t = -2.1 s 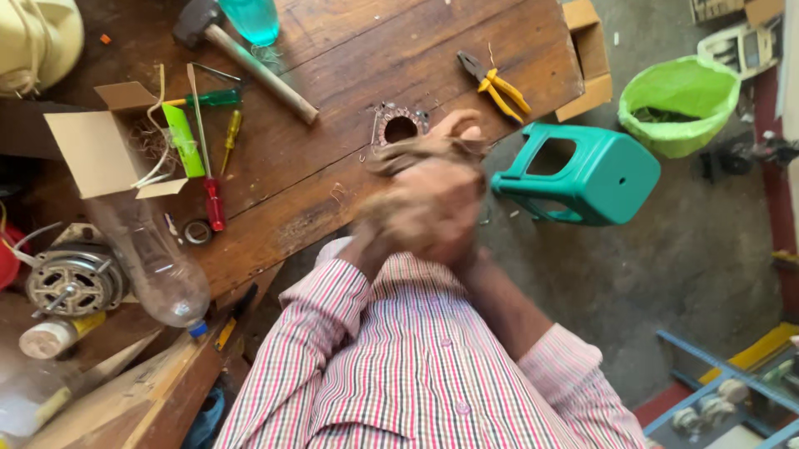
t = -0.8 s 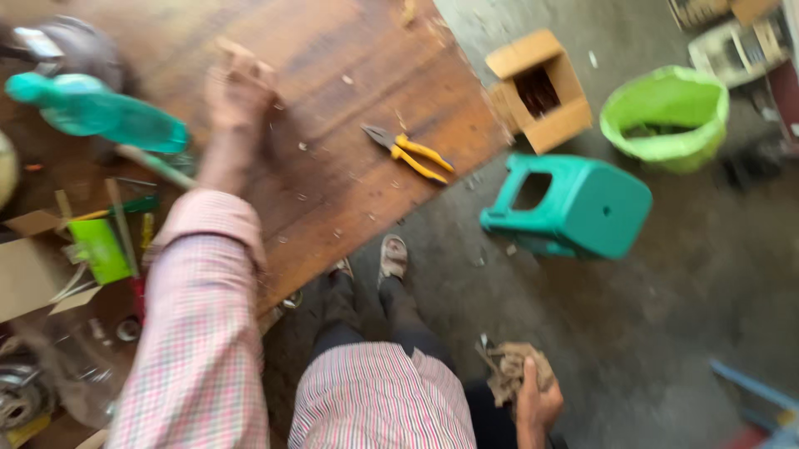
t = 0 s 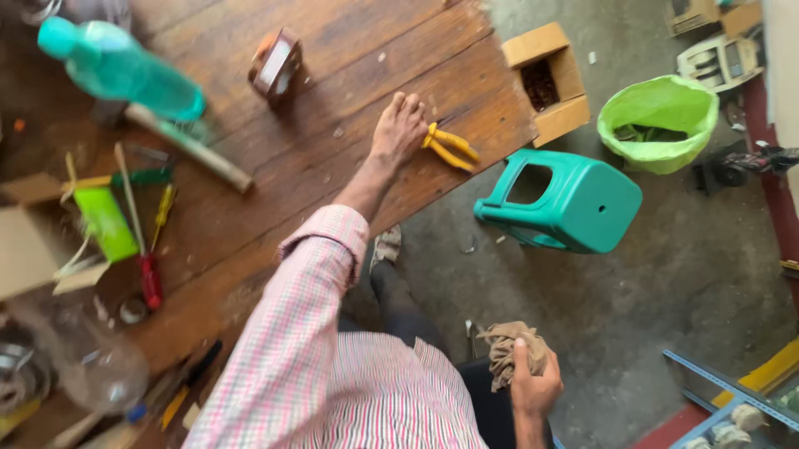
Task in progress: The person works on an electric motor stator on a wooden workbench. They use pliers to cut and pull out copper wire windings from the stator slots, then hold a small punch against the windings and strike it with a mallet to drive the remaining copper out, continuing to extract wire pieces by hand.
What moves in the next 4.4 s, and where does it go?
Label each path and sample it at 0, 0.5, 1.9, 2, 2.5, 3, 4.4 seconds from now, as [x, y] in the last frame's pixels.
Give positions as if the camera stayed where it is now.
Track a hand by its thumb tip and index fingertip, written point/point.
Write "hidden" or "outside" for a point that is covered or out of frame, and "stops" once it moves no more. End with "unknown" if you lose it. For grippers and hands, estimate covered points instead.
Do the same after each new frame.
brown cloth rag: [512, 349] [312, 296] [304, 176] [315, 163] [510, 265] [466, 227] [466, 217]
motor stator with copper windings: [276, 66] [276, 66] [276, 66] [276, 66] [276, 66] [276, 66] [280, 43]
yellow-handled pliers: [439, 141] [181, 282] [190, 297] [188, 298] [181, 275] [187, 270] [187, 270]
left hand: [418, 120]/[416, 109] [210, 308]/[200, 314] [210, 322]/[191, 324] [208, 323]/[189, 328] [198, 300]/[177, 305] [473, 242]/[474, 234] [298, 65]/[306, 78]
right hand: [519, 339]/[533, 336] [307, 361]/[307, 337] [301, 200]/[290, 187] [321, 169]/[316, 153] [524, 251]/[533, 245] [478, 258]/[461, 243] [488, 196]/[496, 192]

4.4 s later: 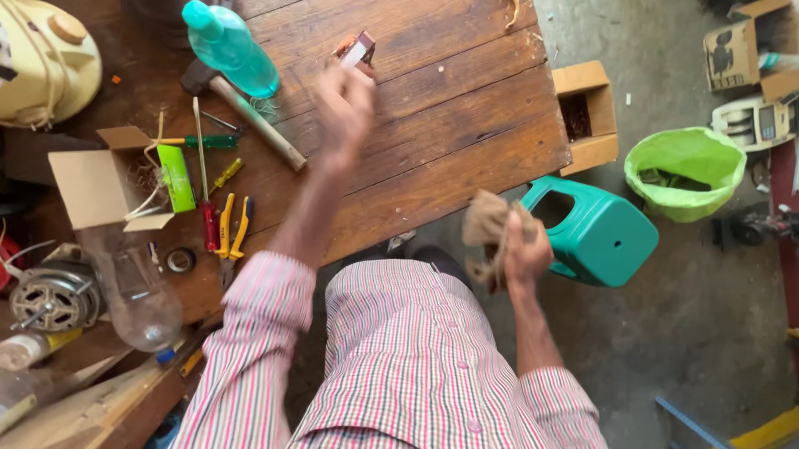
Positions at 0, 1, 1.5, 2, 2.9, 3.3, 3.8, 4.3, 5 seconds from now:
brown cloth rag: [489, 234] [520, 288] [554, 284] [564, 289] [416, 238] [457, 244] [319, 237] [192, 228] [192, 228]
motor stator with copper windings: [355, 55] [385, 160] [404, 152] [408, 169] [394, 186] stops
left hand: [368, 77]/[372, 89] [395, 194]/[379, 172] [410, 151]/[406, 154] [387, 169]/[392, 168] [410, 229]/[424, 220] [439, 239]/[456, 234] [320, 250]/[315, 247] [248, 132]/[251, 128] [249, 111]/[246, 102]
right hand: [514, 218]/[521, 216] [538, 276]/[546, 284] [564, 266]/[574, 270] [573, 267]/[585, 267] [433, 288]/[433, 246] [451, 243]/[444, 226] [409, 234]/[401, 215] [520, 256]/[522, 255] [538, 279]/[539, 274]

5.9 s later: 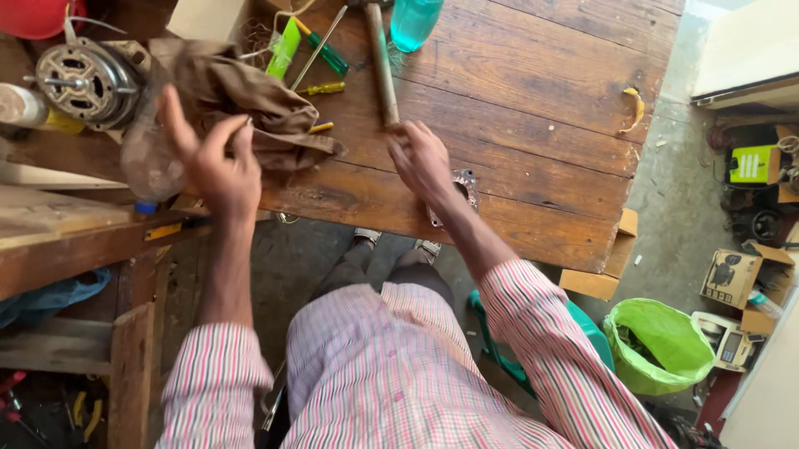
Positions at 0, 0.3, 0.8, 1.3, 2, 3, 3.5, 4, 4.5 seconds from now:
wooden-handled mallet: [381, 60] [381, 60] [381, 60] [384, 69] [388, 87] [589, 376] [539, 330] [535, 298] [520, 278]
small metal punch: [247, 122] [238, 249] hidden hidden [263, 263] [460, 214] [468, 223] stops
left hand: [252, 129]/[246, 123] [241, 252]/[234, 246] [275, 319]/[269, 319] [281, 287]/[276, 283] [272, 264]/[267, 259] [459, 208]/[458, 208] [465, 223]/[465, 218] [463, 229]/[467, 224] [465, 230]/[466, 224]
right hand: [391, 142]/[393, 131] [353, 159]/[352, 149] [437, 256]/[437, 245] [378, 109]/[393, 95] [397, 128]/[402, 136] [531, 380]/[524, 399] [488, 339]/[486, 359] [484, 312]/[487, 339] [477, 299]/[480, 319]

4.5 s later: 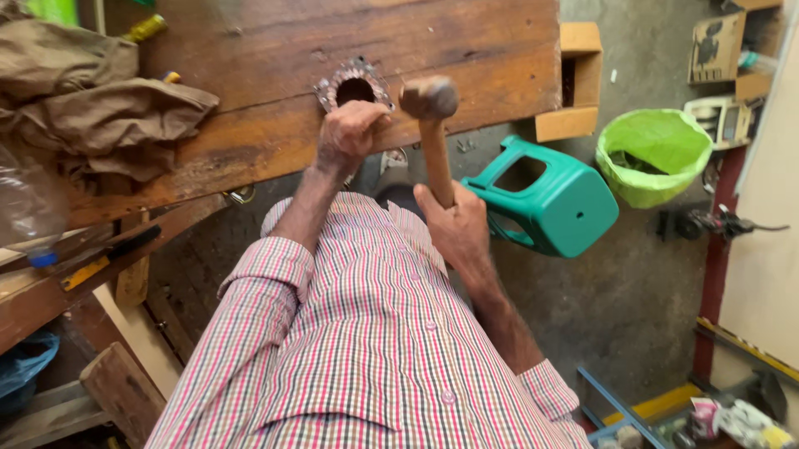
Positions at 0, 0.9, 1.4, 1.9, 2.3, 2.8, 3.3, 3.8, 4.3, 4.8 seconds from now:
wooden-handled mallet: [433, 143] [427, 150] [429, 161] [448, 172] [441, 173] [440, 159] [429, 145] [417, 160] [427, 175] [441, 185]
small metal punch: [388, 109] [383, 116] [377, 114] [370, 108] [372, 111] [379, 115] [380, 114] [376, 120] [368, 118] [372, 94]
left hand: [386, 120]/[384, 112] [378, 123]/[381, 115] [369, 115]/[369, 107] [364, 109]/[365, 103] [370, 111]/[370, 109] [372, 119]/[375, 115] [373, 118]/[376, 115] [374, 126]/[374, 118] [359, 117]/[361, 112] [362, 95]/[363, 91]
right hand: [420, 187]/[434, 206] [417, 195]/[425, 203] [417, 203]/[427, 210] [430, 211]/[439, 228] [424, 213]/[433, 228] [424, 203]/[433, 215] [418, 190]/[426, 196] [413, 200]/[419, 201] [419, 217]/[424, 220] [427, 223]/[433, 227]

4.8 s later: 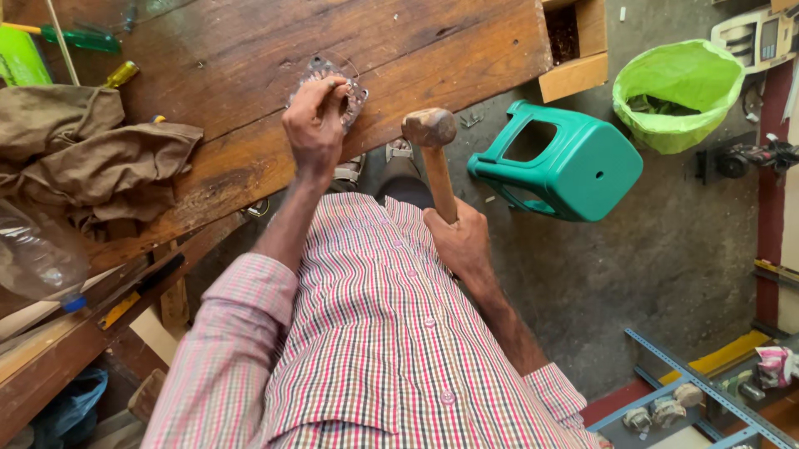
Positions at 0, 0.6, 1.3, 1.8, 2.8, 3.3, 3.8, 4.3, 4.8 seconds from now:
wooden-handled mallet: [436, 167] [436, 166] [431, 161] [426, 156] [422, 158] [420, 158] [392, 134] stops
small metal punch: [347, 87] [353, 93] [360, 95] [363, 93] [363, 96] [363, 95] hidden hidden hidden
left hand: [337, 91]/[337, 85] [351, 94]/[352, 90] [358, 99]/[357, 93] [359, 101]/[362, 94] [360, 101]/[361, 95] [361, 100]/[362, 95] [358, 104]/[360, 96] stops
right hand: [428, 210]/[437, 212] [429, 210]/[438, 217] [426, 206]/[435, 213] [423, 201]/[433, 209] [420, 202]/[430, 212] [419, 201]/[428, 209] [395, 174]/[406, 177] [402, 171]/[412, 171] [404, 180]/[416, 179]

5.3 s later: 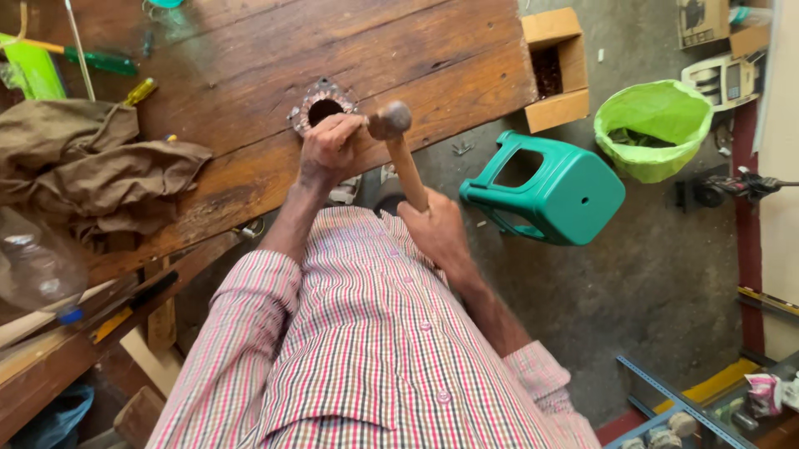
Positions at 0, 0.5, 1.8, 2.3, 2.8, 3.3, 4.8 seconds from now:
wooden-handled mallet: [402, 157] [434, 176] [413, 160] [386, 156] [385, 155] [441, 170] [392, 152]
small metal punch: [363, 120] [346, 104] [357, 121] [351, 118] [344, 114] [336, 111] hidden
left hand: [350, 131]/[358, 120] [339, 107]/[341, 102] [351, 127]/[356, 121] [349, 124]/[350, 122] [348, 130]/[349, 125] [334, 111]/[333, 106] [350, 126]/[356, 117]
right hand: [404, 204]/[412, 203] [423, 220]/[429, 223] [401, 199]/[409, 202] [387, 192]/[397, 195] [389, 201]/[398, 200] [425, 215]/[430, 227] [394, 189]/[404, 195]

